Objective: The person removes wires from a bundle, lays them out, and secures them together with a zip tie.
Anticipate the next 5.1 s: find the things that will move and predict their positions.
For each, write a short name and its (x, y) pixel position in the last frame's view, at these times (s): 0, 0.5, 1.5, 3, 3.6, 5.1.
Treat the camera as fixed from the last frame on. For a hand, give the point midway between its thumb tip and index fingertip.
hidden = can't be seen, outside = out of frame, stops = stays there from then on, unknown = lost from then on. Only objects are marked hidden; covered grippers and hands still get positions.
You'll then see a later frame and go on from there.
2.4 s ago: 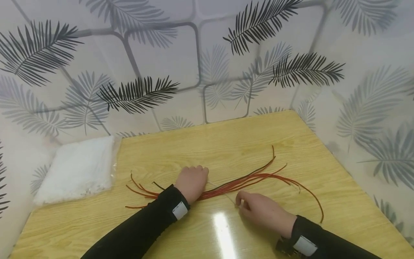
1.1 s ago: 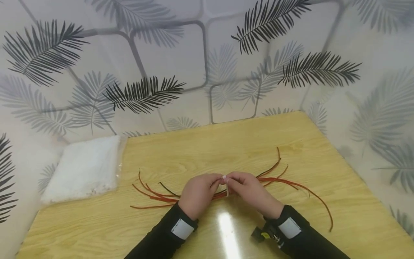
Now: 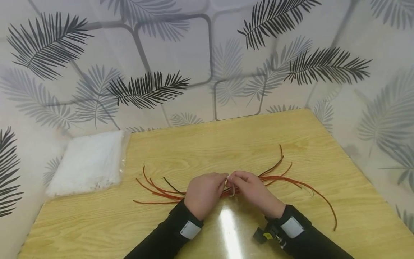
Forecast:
left hand: (226, 175) (227, 178) (226, 170) (226, 175) (222, 178) (224, 186)
right hand: (228, 177) (228, 179) (229, 173) (228, 174) (230, 173) (234, 162)

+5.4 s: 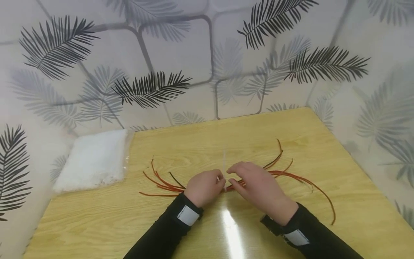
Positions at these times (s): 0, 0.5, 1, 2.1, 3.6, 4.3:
bundle of red and black wires: (228, 189) (220, 189) (214, 190) (225, 190) stops
white zip tie: (224, 171) (214, 165) (217, 170) (217, 170) (225, 168) (221, 168)
left hand: (223, 178) (217, 177) (209, 178) (203, 185) (195, 184) (196, 186)
right hand: (228, 174) (225, 184) (224, 183) (247, 175) (227, 182) (257, 174)

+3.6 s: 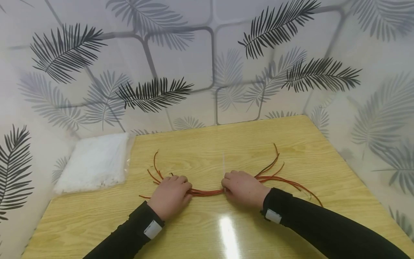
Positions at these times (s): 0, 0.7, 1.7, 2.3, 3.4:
right hand: (226, 186) (255, 178) (224, 187) stops

